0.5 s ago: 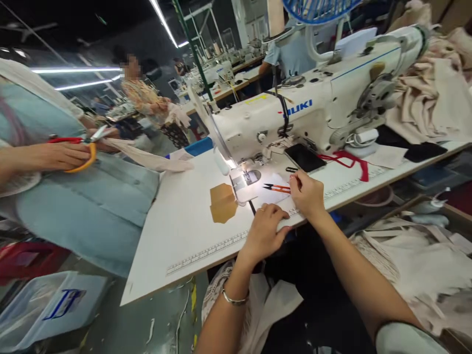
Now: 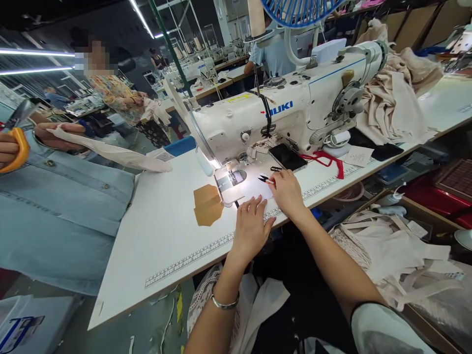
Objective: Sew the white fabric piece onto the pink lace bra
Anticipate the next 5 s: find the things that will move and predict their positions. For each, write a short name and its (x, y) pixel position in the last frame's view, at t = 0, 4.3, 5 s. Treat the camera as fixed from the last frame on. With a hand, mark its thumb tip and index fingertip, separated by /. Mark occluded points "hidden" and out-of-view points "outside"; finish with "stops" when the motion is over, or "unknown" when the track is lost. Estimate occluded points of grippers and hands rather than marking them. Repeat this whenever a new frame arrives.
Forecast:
pink lace bra: (258, 307) hidden (156, 251)

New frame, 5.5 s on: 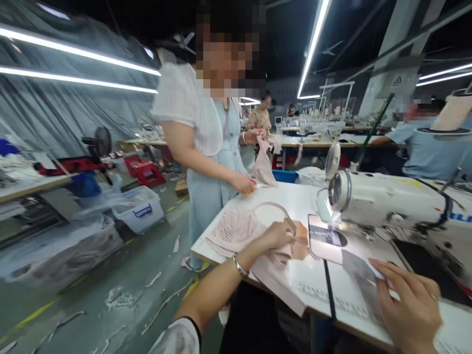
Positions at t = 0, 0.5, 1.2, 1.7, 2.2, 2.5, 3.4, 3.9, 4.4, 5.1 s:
pink lace bra: (252, 246) (265, 262) (261, 265) (260, 272) (268, 284) (272, 289) (270, 300) (282, 311) (273, 294) (268, 272)
white fabric piece: (360, 266) (401, 262) (343, 278) (342, 258) (315, 243) (328, 265) (336, 290) (343, 292) (338, 288) (299, 232)
orange thread snips: (387, 271) (392, 280) stops
left hand: (297, 238)/(294, 237) (296, 240)/(295, 243) (272, 224)/(273, 222) (285, 216)/(287, 218) (304, 230)/(299, 230) (314, 256)/(307, 245) (320, 263)/(305, 255) (321, 259)/(308, 245) (318, 260)/(312, 246) (286, 216)/(287, 209)
right hand: (381, 266)/(371, 258) (407, 267)/(411, 259) (375, 291)/(359, 284) (370, 285)/(367, 278) (317, 254)/(315, 254) (321, 258)/(327, 247) (330, 293)/(318, 272) (332, 290)/(324, 280) (338, 284)/(332, 281) (350, 276)/(352, 287)

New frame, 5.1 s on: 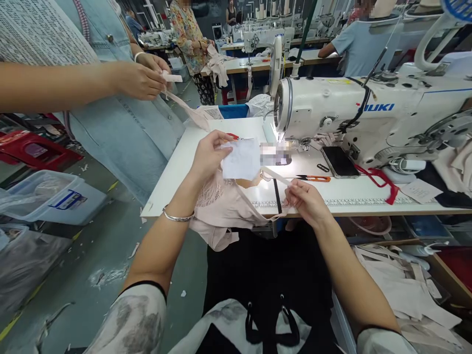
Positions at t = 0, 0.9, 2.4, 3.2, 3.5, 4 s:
pink lace bra: (223, 206) (218, 189) (200, 192) (207, 178) (210, 178) (212, 176)
white fabric piece: (241, 159) hidden (298, 189) (287, 168) (291, 159) (290, 161)
right hand: (289, 184)/(291, 191) (273, 204)/(270, 205) (292, 178)/(289, 175) (298, 167)/(292, 166) (284, 173)/(283, 172) (285, 176)/(282, 171)

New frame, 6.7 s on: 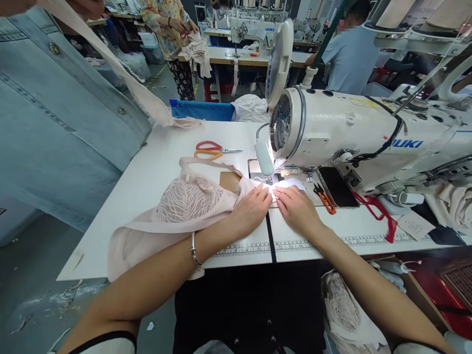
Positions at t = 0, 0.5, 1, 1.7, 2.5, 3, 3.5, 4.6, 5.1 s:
pink lace bra: (188, 206) (189, 205) (188, 204) (189, 203) (189, 203) (190, 203) (189, 203) (185, 198) (185, 195)

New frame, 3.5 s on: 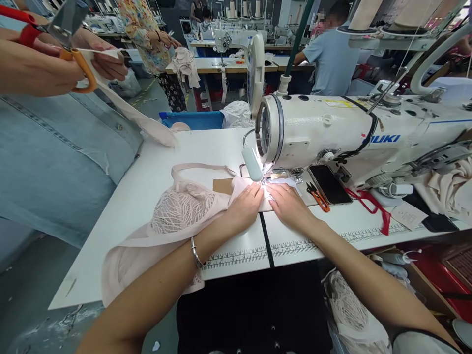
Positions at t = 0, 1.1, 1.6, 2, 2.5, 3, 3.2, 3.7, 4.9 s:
pink lace bra: (183, 214) (178, 210) (178, 207) (174, 210) (161, 209) (129, 242) (130, 245) (132, 241) (128, 258)
white fabric piece: (281, 184) (277, 185) (278, 185) (272, 202) (247, 201) (235, 227) (240, 233) (239, 237) (270, 243)
orange thread snips: (319, 198) (319, 198) (319, 198) (319, 198) (313, 190) (299, 194) (258, 202) (239, 207) (314, 209)
right hand: (270, 199)/(264, 188) (270, 200)/(266, 196) (268, 201)/(264, 197) (284, 200)/(277, 195) (316, 194)/(310, 192) (302, 193)/(296, 193) (264, 202)/(264, 203) (247, 205)/(247, 210) (269, 225)/(276, 226)

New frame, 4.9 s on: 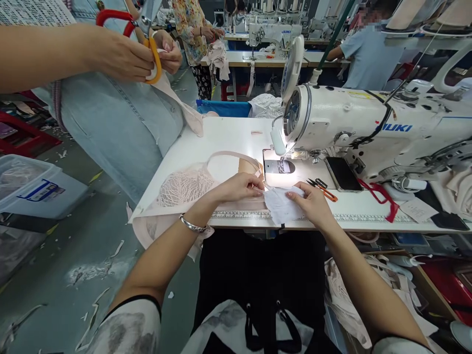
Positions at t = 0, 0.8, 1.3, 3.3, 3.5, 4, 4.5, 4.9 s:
pink lace bra: (184, 194) (197, 197) (194, 209) (341, 342) outside hidden outside outside
white fabric piece: (284, 205) (312, 224) (312, 224) hidden outside outside (410, 353) (389, 345)
left hand: (263, 194)/(263, 195) (169, 222)/(136, 208) (150, 232)/(148, 228) unknown
right hand: (285, 191)/(290, 196) (255, 349)/outside (281, 277)/(271, 258) outside/(355, 318) outside unknown

